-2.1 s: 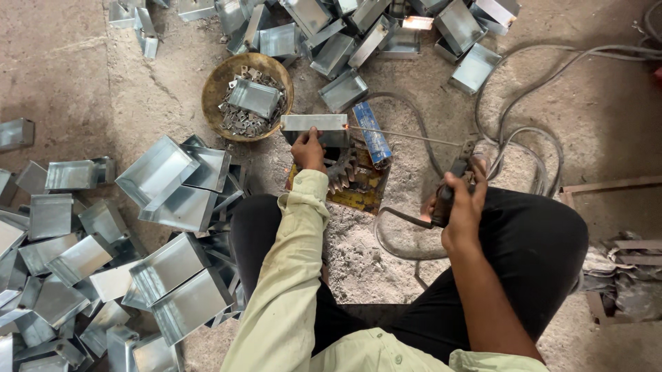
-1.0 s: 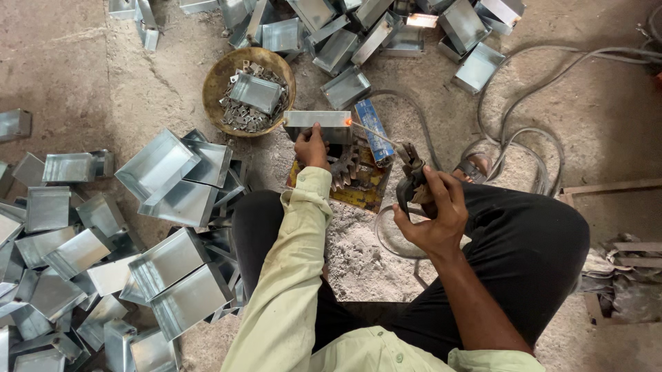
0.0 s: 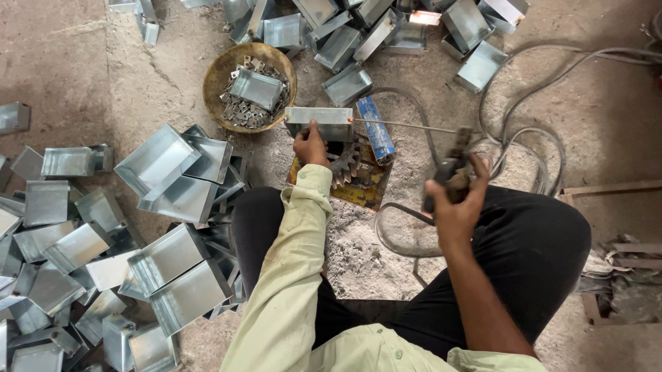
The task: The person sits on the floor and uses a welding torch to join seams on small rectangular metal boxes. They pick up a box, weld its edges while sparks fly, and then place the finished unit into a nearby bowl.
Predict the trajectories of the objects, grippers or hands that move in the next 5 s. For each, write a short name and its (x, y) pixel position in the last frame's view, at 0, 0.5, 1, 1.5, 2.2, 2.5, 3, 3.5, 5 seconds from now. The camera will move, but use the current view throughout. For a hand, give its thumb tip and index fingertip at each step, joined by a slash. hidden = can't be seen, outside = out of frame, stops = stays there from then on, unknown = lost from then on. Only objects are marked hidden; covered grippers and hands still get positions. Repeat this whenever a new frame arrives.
small rectangular metal box: (320, 122) (327, 126) (322, 126) (320, 126) (324, 124) (327, 123) (331, 129) (330, 147) (332, 143)
welding electrode holder with rod: (451, 174) (401, 194) (417, 185) (411, 185) (417, 181) (416, 181) (432, 184) (441, 179) (428, 179)
left hand: (313, 121)/(316, 129) (305, 108)/(300, 111) (296, 112)/(291, 104) (296, 112)/(293, 106) (298, 111)/(295, 104) (303, 111)/(299, 105) (317, 119)/(317, 120) (327, 160)/(330, 160) (304, 97)/(306, 90)
right hand: (430, 186)/(474, 157) (389, 214)/(414, 178) (400, 202)/(431, 167) (395, 203)/(422, 167) (399, 201)/(432, 165) (400, 199)/(428, 164) (412, 196)/(448, 163) (416, 193)/(453, 163) (407, 198)/(440, 165)

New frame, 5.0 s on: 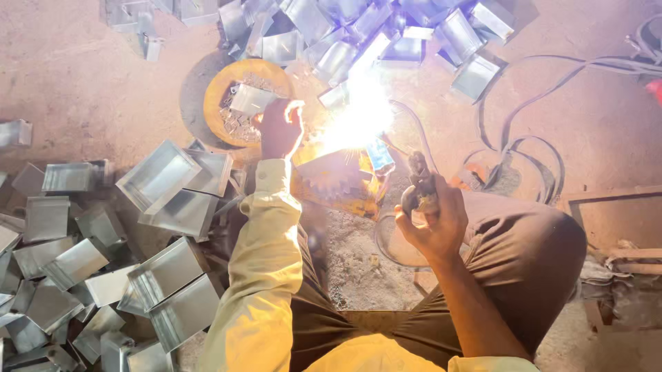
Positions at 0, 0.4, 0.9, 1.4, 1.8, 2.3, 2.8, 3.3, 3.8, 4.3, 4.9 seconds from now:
small rectangular metal box: (325, 151) (325, 151) (325, 151) (325, 151) (329, 151) (313, 115) (316, 133) stops
welding electrode holder with rod: (420, 187) (418, 191) (416, 193) (420, 193) (431, 188) (430, 186) (409, 195) stops
left hand: (298, 109)/(300, 102) (295, 106)/(296, 100) (292, 101)/(282, 91) (280, 96)/(278, 89) (330, 127)/(311, 107) (312, 116)/(308, 113) (313, 132)/(314, 129) (315, 132)/(317, 135) (312, 135)/(314, 138) (313, 133)/(315, 137) (317, 131)/(318, 138)
right hand: (401, 206)/(431, 173) (399, 208)/(430, 172) (397, 210)/(423, 177) (401, 206)/(430, 174) (405, 200)/(448, 171) (405, 201)/(443, 174) (391, 213)/(421, 179) stops

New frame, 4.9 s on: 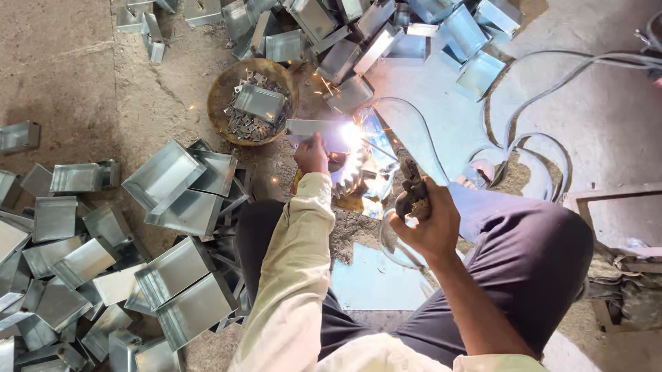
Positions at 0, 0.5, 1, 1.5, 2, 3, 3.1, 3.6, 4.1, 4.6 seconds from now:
small rectangular metal box: (319, 134) (315, 145) (75, 203) hidden hidden hidden hidden hidden hidden hidden
welding electrode holder with rod: (412, 192) (436, 191) (460, 177) (446, 174) (454, 185) (420, 155) stops
small rectangular metal box: (197, 311) (197, 311) (197, 311) (197, 311) (257, 235) (346, 123) (344, 122) (338, 124) stops
left hand: (318, 133)/(320, 140) (316, 137)/(315, 137) (86, 215)/(84, 196) (222, 324)/(216, 309) unknown
right hand: (393, 210)/(420, 179) (411, 204)/(445, 177) (432, 187)/(458, 171) (431, 171)/(449, 171) (438, 178)/(454, 171) (401, 171)/(435, 136) stops

